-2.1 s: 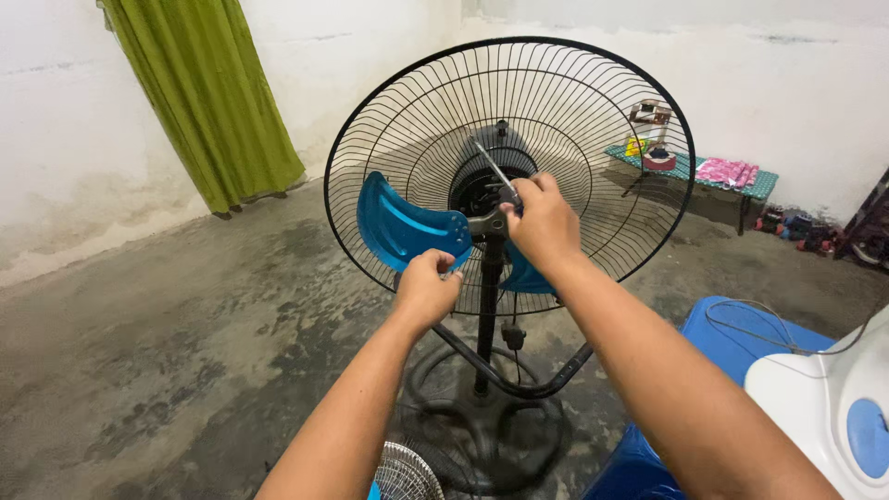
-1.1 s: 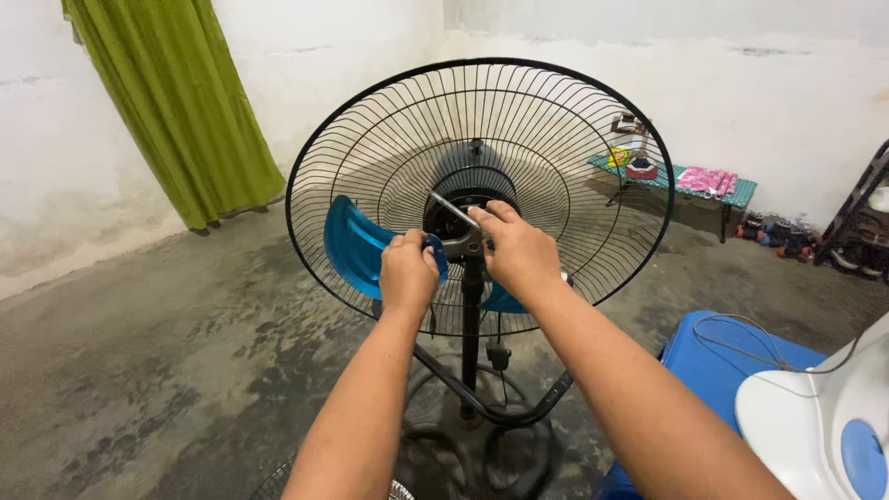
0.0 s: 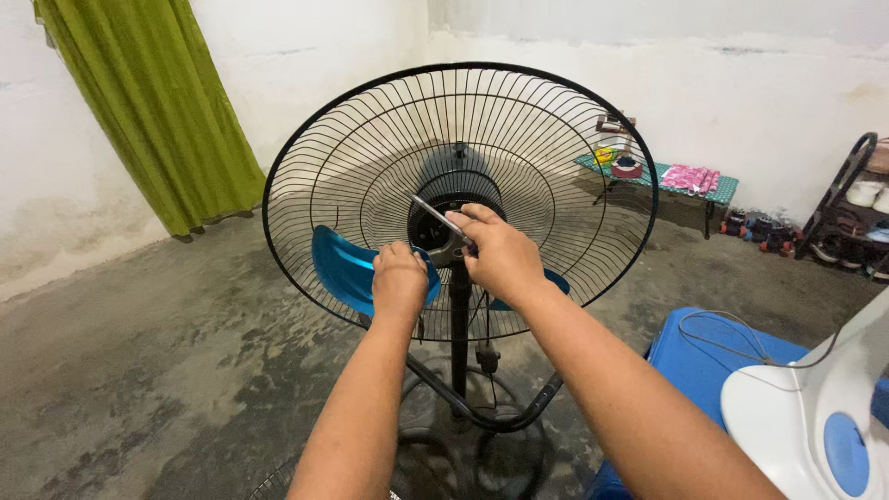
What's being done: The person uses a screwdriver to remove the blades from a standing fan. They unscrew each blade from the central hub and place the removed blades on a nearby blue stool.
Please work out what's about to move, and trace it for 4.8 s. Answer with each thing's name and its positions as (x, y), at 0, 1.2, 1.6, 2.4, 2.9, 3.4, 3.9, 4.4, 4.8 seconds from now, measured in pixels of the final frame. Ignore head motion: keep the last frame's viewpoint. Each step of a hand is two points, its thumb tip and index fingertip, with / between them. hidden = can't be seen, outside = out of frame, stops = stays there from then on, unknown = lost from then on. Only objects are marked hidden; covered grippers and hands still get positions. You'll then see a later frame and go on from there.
screwdriver with blue and white handle: (468, 242) (482, 238) (482, 237) (480, 243) (479, 244) (479, 247) (479, 249) (470, 260) (428, 282)
left hand: (418, 253)/(404, 251) (417, 256)/(407, 255) (416, 254)/(402, 259) (417, 256)/(405, 256) (417, 263)/(411, 256) (415, 280)/(402, 274) (406, 282)/(401, 282) (472, 330)/(470, 303) (442, 322)/(434, 300)
right hand: (462, 250)/(448, 215) (471, 248)/(467, 209) (474, 247)/(468, 211) (476, 248)/(459, 211) (478, 250)/(460, 212) (477, 254)/(460, 213) (475, 258)/(462, 213) (446, 261)/(465, 257) (435, 258)/(449, 250)

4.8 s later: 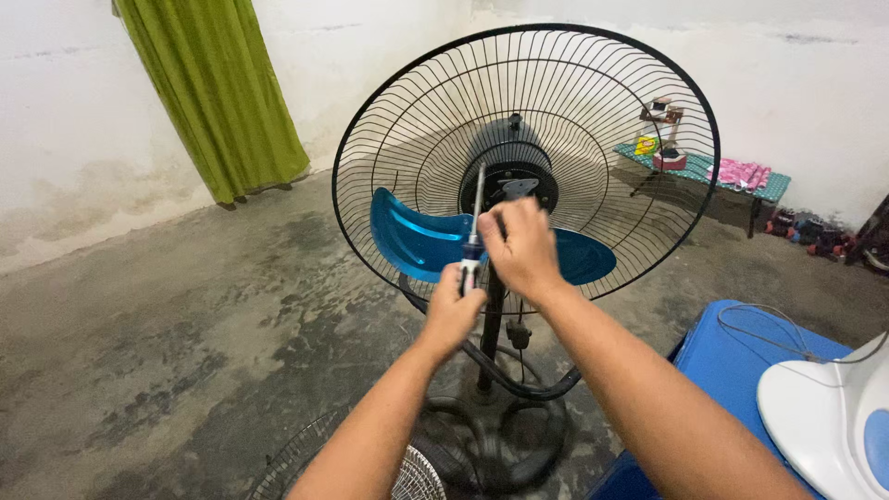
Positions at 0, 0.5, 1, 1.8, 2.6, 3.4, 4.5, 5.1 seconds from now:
screwdriver with blue and white handle: (472, 250) (440, 269) (454, 277) (454, 285) (453, 285) (456, 273) stops
left hand: (483, 290)/(476, 269) (453, 302)/(439, 290) (459, 307)/(443, 292) (457, 314)/(441, 299) (457, 313)/(442, 303) (463, 303)/(442, 296) (473, 287)/(458, 293) (476, 298)/(465, 302)
right hand: (481, 225)/(495, 220) (517, 221)/(505, 183) (517, 238)/(504, 185) (507, 271)/(505, 230) (505, 273)/(510, 226) (503, 258)/(519, 215) (509, 262)/(519, 220) (509, 264)/(520, 221)

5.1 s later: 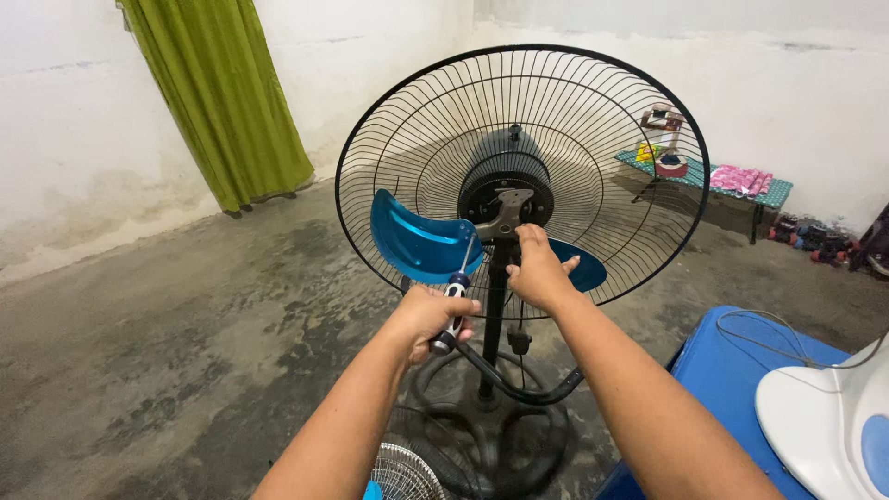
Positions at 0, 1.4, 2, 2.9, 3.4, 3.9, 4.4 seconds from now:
screwdriver with blue and white handle: (458, 282) (463, 287) (465, 286) (493, 236) (523, 229) stops
left hand: (477, 305)/(467, 308) (465, 292)/(466, 298) (466, 291)/(468, 296) (480, 270)/(477, 260) (462, 282)/(457, 276) (472, 251)/(469, 244) (470, 242)/(466, 241)
right hand: (511, 271)/(521, 229) (513, 272)/(520, 231) (514, 272)/(521, 230) (486, 227)/(482, 233) (510, 232)/(512, 185) (520, 233)/(513, 190) (518, 227)/(510, 191)

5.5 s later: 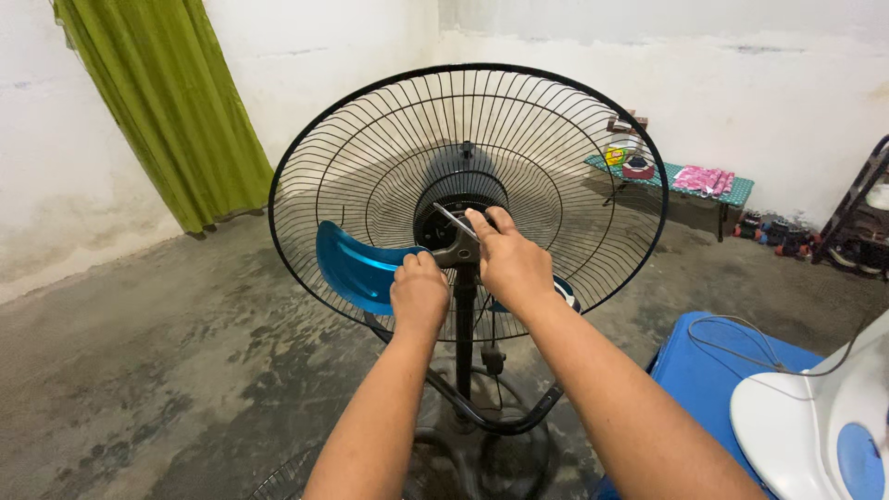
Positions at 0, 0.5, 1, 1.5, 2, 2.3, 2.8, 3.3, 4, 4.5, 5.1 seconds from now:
left hand: (439, 271)/(427, 268) (438, 261)/(425, 262) (436, 266)/(427, 260) (435, 264)/(425, 265) (428, 255)/(430, 270) (432, 257)/(431, 274) (440, 269)/(426, 267) stops

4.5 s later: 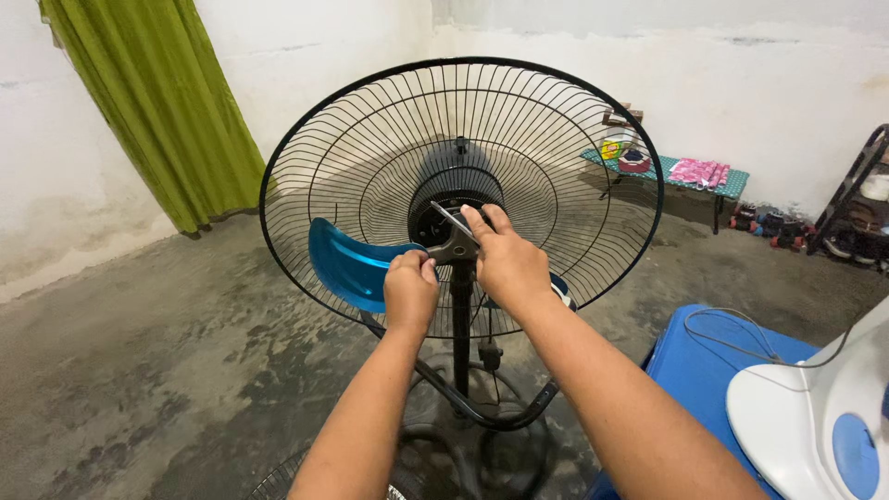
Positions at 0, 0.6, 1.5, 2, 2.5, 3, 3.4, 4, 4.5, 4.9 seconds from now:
screwdriver with blue and white handle: (488, 244) (487, 246) (486, 245) (498, 250) (554, 295) (678, 346) (771, 412) (816, 455) (825, 450) (769, 424)
left hand: (430, 260)/(424, 257) (431, 263)/(420, 264) (431, 274)/(421, 274) (435, 279)/(425, 279) (486, 296)/(474, 289) (617, 334)/(607, 327) (714, 403)/(696, 396) (713, 444)/(703, 431) (732, 436)/(720, 423) (712, 403)/(702, 353)
right hand: (484, 254)/(467, 209) (486, 254)/(465, 210) (485, 254)/(464, 207) (496, 258)/(474, 211) (550, 300)/(539, 263) (674, 362)/(674, 344) (776, 429)/(764, 411) (824, 475)/(808, 454) (836, 465)/(814, 442) (775, 439)/(758, 421)

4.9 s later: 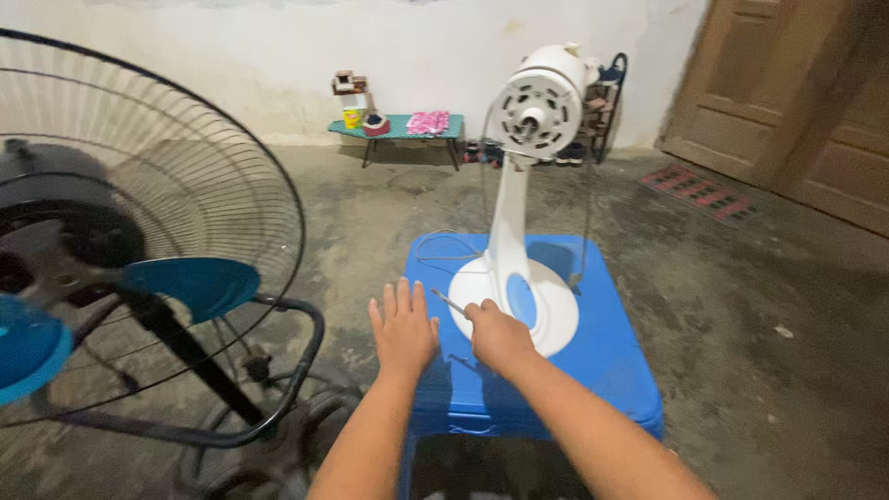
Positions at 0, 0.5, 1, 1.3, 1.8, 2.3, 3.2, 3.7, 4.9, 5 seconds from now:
screwdriver with blue and white handle: (474, 318) (347, 337) (214, 356) (157, 355) (97, 367) (69, 397) (32, 414) (31, 413) (28, 401) (24, 398)
left hand: (434, 321)/(415, 282) (296, 330)/(258, 292) (146, 369)/(87, 338) (124, 374)/(140, 364) (121, 388)/(135, 385) (75, 411)/(87, 397) (33, 427)/(48, 422) (38, 431)/(42, 424) (22, 409)/(46, 415) (16, 405)/(45, 410)
right hand: (478, 328)/(468, 319) (350, 347)/(339, 333) (219, 370)/(214, 353) (135, 355)/(158, 363) (79, 335)/(104, 355) (118, 308)/(114, 265) (132, 313)/(114, 265) (137, 313)/(129, 259) (142, 308)/(136, 251) (143, 307)/(137, 251)

